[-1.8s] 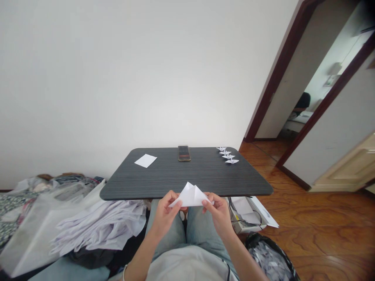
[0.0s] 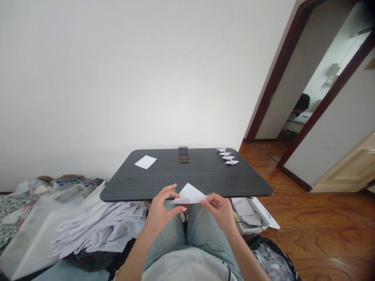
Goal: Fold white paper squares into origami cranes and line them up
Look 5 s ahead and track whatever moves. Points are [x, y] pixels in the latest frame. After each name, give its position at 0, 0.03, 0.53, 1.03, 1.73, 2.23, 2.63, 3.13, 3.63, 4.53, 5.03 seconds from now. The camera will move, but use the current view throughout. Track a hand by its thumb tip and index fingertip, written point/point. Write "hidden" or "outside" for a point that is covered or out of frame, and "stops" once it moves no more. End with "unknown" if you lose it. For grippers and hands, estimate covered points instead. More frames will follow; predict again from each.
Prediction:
left hand: [184, 207]/[180, 199] [185, 208]/[181, 200] [186, 202]/[186, 192] [185, 200]/[180, 205] [185, 199]/[175, 205] [184, 197]/[177, 203] stops
right hand: [201, 201]/[205, 205] [200, 202]/[204, 205] [198, 206]/[202, 212] [201, 200]/[205, 206] [199, 199]/[200, 206] [201, 198]/[200, 199] [203, 197]/[205, 202] [203, 198]/[204, 191] [204, 196]/[202, 198] [206, 193]/[203, 197] [203, 197]/[204, 200]

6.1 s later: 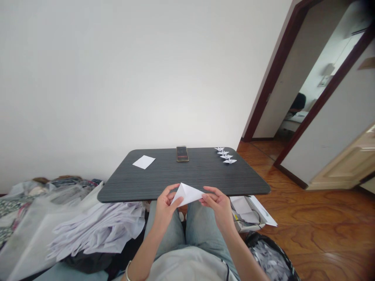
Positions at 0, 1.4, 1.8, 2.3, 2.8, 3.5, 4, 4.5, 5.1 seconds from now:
right hand: [202, 195]/[203, 189] [206, 193]/[204, 196] [208, 190]/[206, 194] [207, 192]/[205, 195] [209, 190]/[207, 195] [208, 190]/[204, 196] [202, 194]/[201, 200] [210, 187]/[202, 198] [199, 197]/[201, 203]

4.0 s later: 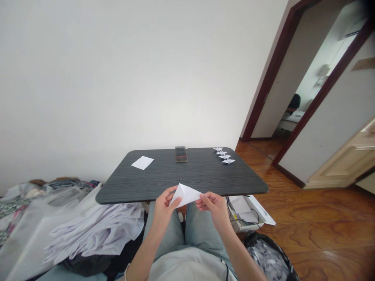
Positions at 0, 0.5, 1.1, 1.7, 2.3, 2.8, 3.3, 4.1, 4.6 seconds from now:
white folded paper triangle: [185, 194] [183, 193] [184, 196] [187, 192] [190, 196] stops
left hand: [183, 198]/[179, 187] [180, 197]/[177, 186] [182, 197]/[180, 186] [181, 194]/[174, 180] [183, 194]/[180, 190] [176, 191]/[172, 191] [178, 192]/[175, 189] [178, 193]/[174, 197] [177, 192]/[174, 194]
right hand: [201, 194]/[199, 200] [208, 188]/[200, 198] [198, 197]/[200, 203] [197, 197]/[198, 202] [193, 199]/[190, 202] [195, 197]/[193, 201] stops

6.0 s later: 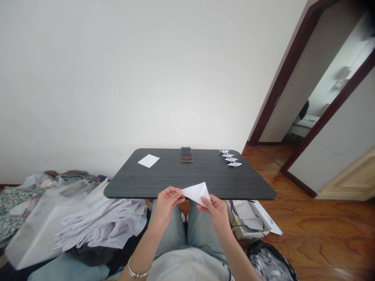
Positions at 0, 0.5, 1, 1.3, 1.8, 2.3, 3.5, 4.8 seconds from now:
white folded paper triangle: [198, 194] [198, 194] [198, 194] [198, 194] [199, 192] [200, 193] [198, 194] [187, 184]
left hand: [183, 192]/[181, 193] [182, 191]/[181, 191] [182, 191]/[181, 192] [181, 191]/[181, 191] [178, 187]/[181, 188] [181, 190]/[181, 191] [175, 188]/[180, 194] [186, 205]/[191, 194]
right hand: [202, 197]/[199, 199] [203, 197]/[200, 200] [203, 197]/[201, 201] [203, 197]/[201, 200] [203, 197]/[201, 200] [203, 197]/[201, 200] [202, 198]/[199, 200] [195, 182]/[192, 182]

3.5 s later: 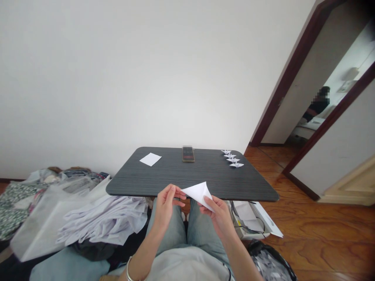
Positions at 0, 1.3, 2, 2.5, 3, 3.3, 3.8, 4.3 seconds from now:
white folded paper triangle: [200, 194] [189, 183] stops
left hand: [177, 186]/[182, 193] [187, 204]/[192, 193] [189, 201]/[193, 190] stops
right hand: [204, 197]/[201, 199] [196, 182]/[194, 182] [197, 182]/[195, 182] [203, 197]/[200, 188] [200, 196]/[198, 188] [199, 198]/[197, 189] [198, 199]/[196, 188] [196, 200]/[195, 188]

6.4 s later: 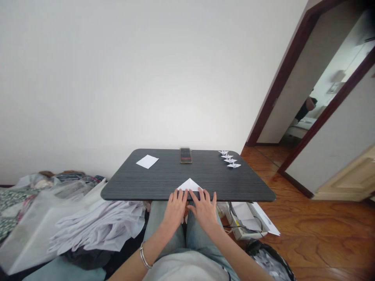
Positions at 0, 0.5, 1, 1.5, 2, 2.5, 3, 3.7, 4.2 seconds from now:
left hand: [183, 203]/[187, 190] [179, 201]/[183, 189] [178, 202]/[184, 190] [184, 203]/[187, 191] [183, 202]/[189, 190] [184, 201]/[190, 190] [174, 201]/[180, 190] [189, 203]/[194, 191] [187, 201]/[191, 190]
right hand: [190, 204]/[190, 190] [196, 203]/[199, 191] [196, 204]/[201, 190] [189, 201]/[188, 191] [192, 200]/[193, 191] [198, 201]/[200, 192] [198, 202]/[200, 192] [198, 201]/[197, 192] [195, 200]/[196, 191]

